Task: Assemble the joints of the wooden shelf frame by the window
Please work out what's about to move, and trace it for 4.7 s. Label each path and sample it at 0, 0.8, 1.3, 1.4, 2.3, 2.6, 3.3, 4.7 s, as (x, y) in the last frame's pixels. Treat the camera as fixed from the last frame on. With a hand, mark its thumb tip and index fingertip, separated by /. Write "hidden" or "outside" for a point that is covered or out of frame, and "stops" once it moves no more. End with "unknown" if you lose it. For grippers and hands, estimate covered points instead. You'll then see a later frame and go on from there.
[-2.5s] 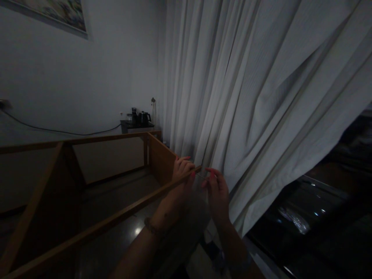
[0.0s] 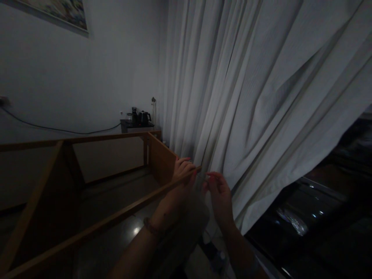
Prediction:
small metal hex key: (206, 174) (205, 180) (210, 180) (208, 181) (206, 181) (203, 179) stops
left hand: (195, 171)/(198, 172) (195, 172)/(200, 172) (195, 172)/(200, 172) (195, 172)/(199, 172) (202, 180)/(198, 161) (196, 174)/(197, 168) (195, 172)/(196, 172) (195, 172)/(196, 173)
right hand: (210, 176)/(205, 175) (212, 179)/(204, 191) (220, 179)/(212, 190) (216, 180)/(210, 191) (212, 180)/(208, 193) (209, 180)/(206, 190) (206, 183)/(202, 186) (207, 182)/(201, 186)

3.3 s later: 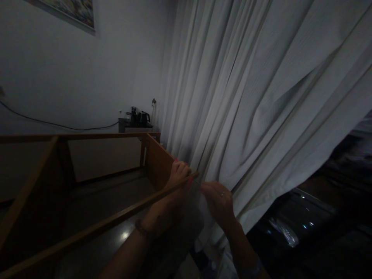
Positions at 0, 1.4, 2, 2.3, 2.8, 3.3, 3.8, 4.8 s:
right hand: (203, 189)/(198, 192) (203, 188)/(198, 191) (200, 191)/(195, 194) (199, 194)/(194, 194) (201, 194)/(196, 194) (201, 189)/(194, 192) (209, 182)/(199, 188) (200, 187)/(202, 190)

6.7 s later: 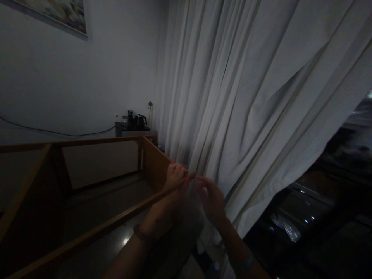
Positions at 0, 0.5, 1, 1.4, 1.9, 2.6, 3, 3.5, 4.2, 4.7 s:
right hand: (200, 187)/(196, 181) (202, 187)/(203, 185) (199, 188)/(202, 196) (200, 184)/(192, 200) (197, 198)/(191, 191) (206, 181)/(196, 181) (197, 190)/(195, 185) (199, 186)/(188, 199) (198, 188)/(193, 187) (198, 198)/(193, 186)

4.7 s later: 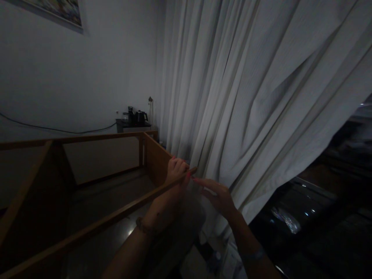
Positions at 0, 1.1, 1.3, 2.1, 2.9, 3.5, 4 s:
right hand: (199, 192)/(194, 180) (209, 174)/(197, 185) (209, 174)/(197, 185) (206, 178)/(194, 185) (204, 186)/(198, 178) (202, 183)/(207, 166) (199, 187)/(196, 185)

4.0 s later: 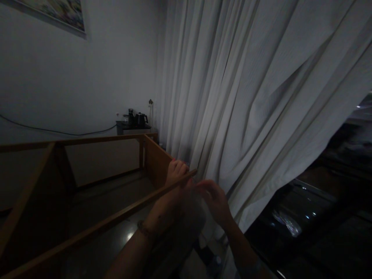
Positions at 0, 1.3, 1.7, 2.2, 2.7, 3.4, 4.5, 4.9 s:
right hand: (199, 189)/(196, 187) (203, 186)/(201, 181) (203, 180)/(196, 198) (200, 187)/(198, 183) (198, 190)/(192, 186) (204, 177)/(196, 178) (202, 182)/(197, 194) (201, 183)/(199, 186)

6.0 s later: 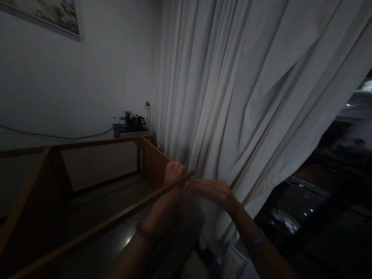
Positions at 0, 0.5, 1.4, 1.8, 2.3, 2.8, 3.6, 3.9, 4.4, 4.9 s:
small metal hex key: (192, 181) (195, 181) (198, 185) (196, 184) (205, 189) (205, 197) (198, 188) (196, 188) (197, 186) (197, 184)
right hand: (198, 196)/(191, 186) (203, 174)/(193, 185) (199, 185)/(200, 190) (198, 183)/(190, 197) (210, 192)/(202, 206) (208, 199)/(202, 215) (200, 187)/(195, 195) (198, 187)/(194, 196) (198, 186)/(196, 197) (200, 185)/(200, 191)

